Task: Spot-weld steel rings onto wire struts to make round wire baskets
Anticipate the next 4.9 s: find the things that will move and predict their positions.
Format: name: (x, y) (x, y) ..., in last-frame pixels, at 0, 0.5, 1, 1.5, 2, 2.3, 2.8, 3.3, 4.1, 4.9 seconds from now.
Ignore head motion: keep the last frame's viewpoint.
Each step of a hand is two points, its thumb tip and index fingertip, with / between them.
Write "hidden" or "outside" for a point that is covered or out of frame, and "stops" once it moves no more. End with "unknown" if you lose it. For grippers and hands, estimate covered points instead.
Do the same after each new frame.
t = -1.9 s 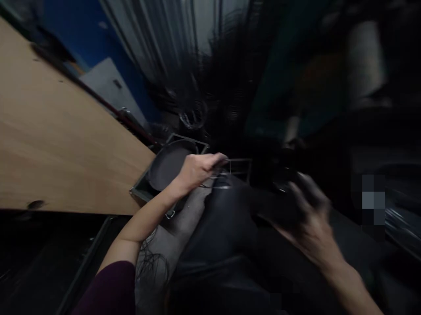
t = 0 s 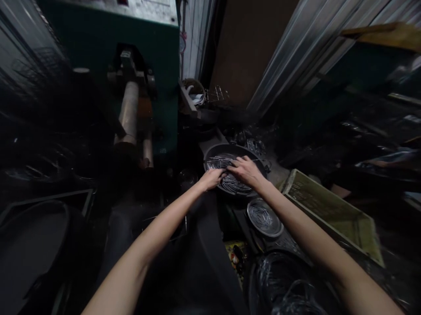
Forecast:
round wire basket: (168, 227) (168, 227) (161, 222) (150, 193) (149, 186) (147, 184) (151, 188) (146, 188) (146, 188) (153, 185)
bent steel wire strut: (224, 171) (183, 171) (159, 190) (145, 175) (149, 172) (151, 172) hidden hidden hidden hidden
bent steel wire strut: hidden hidden hidden hidden hidden hidden hidden hidden (230, 163) (170, 154)
left hand: (225, 173)/(226, 173) (177, 187)/(182, 183) (153, 224)/(139, 205) (143, 196)/(121, 174) (139, 190)/(115, 167) (137, 186)/(115, 162) (137, 185)/(125, 165) (107, 226)/(89, 215) (230, 166)/(232, 171) (136, 192)/(125, 163)
right hand: (233, 168)/(228, 168) (179, 174)/(179, 179) (150, 181)/(157, 183) (136, 157)/(145, 160) (138, 156)/(147, 156) (138, 155)/(149, 154) (139, 152)/(142, 156) (234, 182)/(233, 177) (240, 161)/(236, 157) (165, 153)/(164, 155)

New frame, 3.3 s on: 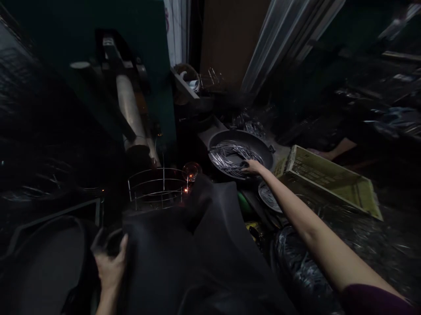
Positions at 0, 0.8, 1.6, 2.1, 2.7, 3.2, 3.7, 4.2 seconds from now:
round wire basket: (158, 191) (158, 191) (165, 186) (158, 190) (156, 190) (164, 191) (198, 260) (186, 237)
bent steel wire strut: hidden (246, 149) (178, 150) (157, 175) (151, 177) (163, 167) hidden hidden
left hand: (127, 234)/(106, 227) (248, 153)/(249, 158) (151, 195)/(133, 167) (141, 191)/(113, 173) (139, 189)/(110, 169) (145, 194)/(122, 174) (150, 238)/(129, 211) (186, 192)/(193, 188)
right hand: (243, 169)/(241, 164) (256, 146)/(251, 142) (173, 151)/(172, 153) (144, 153)/(154, 156) (144, 156)/(154, 157) (160, 146)/(157, 145) (210, 234)/(199, 217) (171, 178)/(163, 175)

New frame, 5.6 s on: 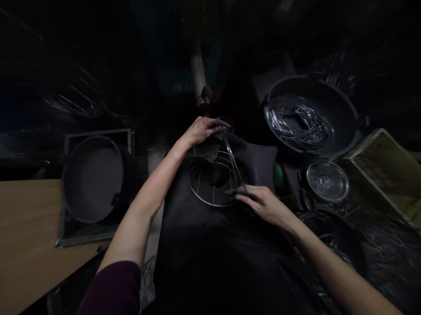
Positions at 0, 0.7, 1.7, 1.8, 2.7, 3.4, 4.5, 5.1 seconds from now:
round wire basket: (214, 175) (211, 180) (219, 148) (221, 140) (215, 119) (209, 122) (220, 139) (251, 155)
left hand: (232, 127)/(235, 126) (207, 158)/(211, 139) (216, 155)/(209, 132) (215, 147)/(208, 123) (208, 125)/(195, 86) (197, 124)/(174, 93) (193, 161)/(197, 129) (229, 162)/(230, 168)
right hand: (232, 196)/(223, 194) (213, 180)/(212, 183) (216, 104)/(229, 107) (214, 93)/(229, 98) (206, 76)/(218, 74) (206, 61)/(219, 70) (243, 69)/(241, 82) (319, 144)/(320, 101)

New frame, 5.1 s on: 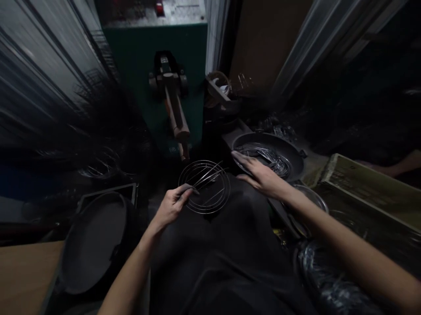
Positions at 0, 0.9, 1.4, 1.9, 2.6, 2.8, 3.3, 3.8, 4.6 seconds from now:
round wire basket: (205, 186) (225, 262) (226, 261) (227, 266) (222, 266) (223, 266) (225, 268) (222, 250) (214, 236)
left hand: (191, 191)/(197, 196) (188, 204)/(192, 197) (193, 202)/(195, 197) (196, 200)/(197, 196) (185, 213)/(185, 215) (183, 213)/(185, 212) (191, 204)/(195, 194) (183, 178)/(186, 173) (178, 166)/(181, 164)
right hand: (236, 176)/(230, 157) (230, 203)/(228, 207) (228, 202)/(228, 201) (219, 196)/(218, 195) (223, 204)/(214, 194) (226, 204)/(215, 195) (220, 199)/(212, 191) (214, 175)/(200, 166) (206, 164)/(198, 157)

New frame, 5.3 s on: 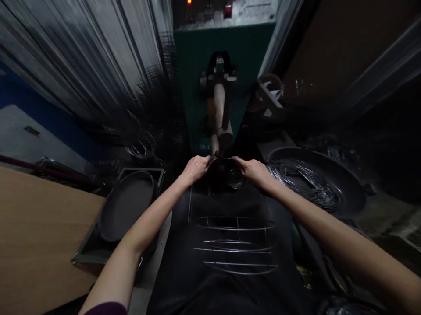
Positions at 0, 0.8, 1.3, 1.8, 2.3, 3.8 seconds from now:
round wire basket: (234, 238) (225, 233) (229, 250) (220, 212) (222, 187) (201, 173)
left hand: (213, 162)/(210, 165) (208, 161)/(207, 163) (205, 170)/(206, 168) (190, 203)/(196, 205) (198, 180)/(200, 185) (183, 167)/(188, 174)
right hand: (239, 166)/(232, 158) (232, 163)/(230, 160) (241, 174)/(240, 181) (283, 186)/(273, 181) unknown

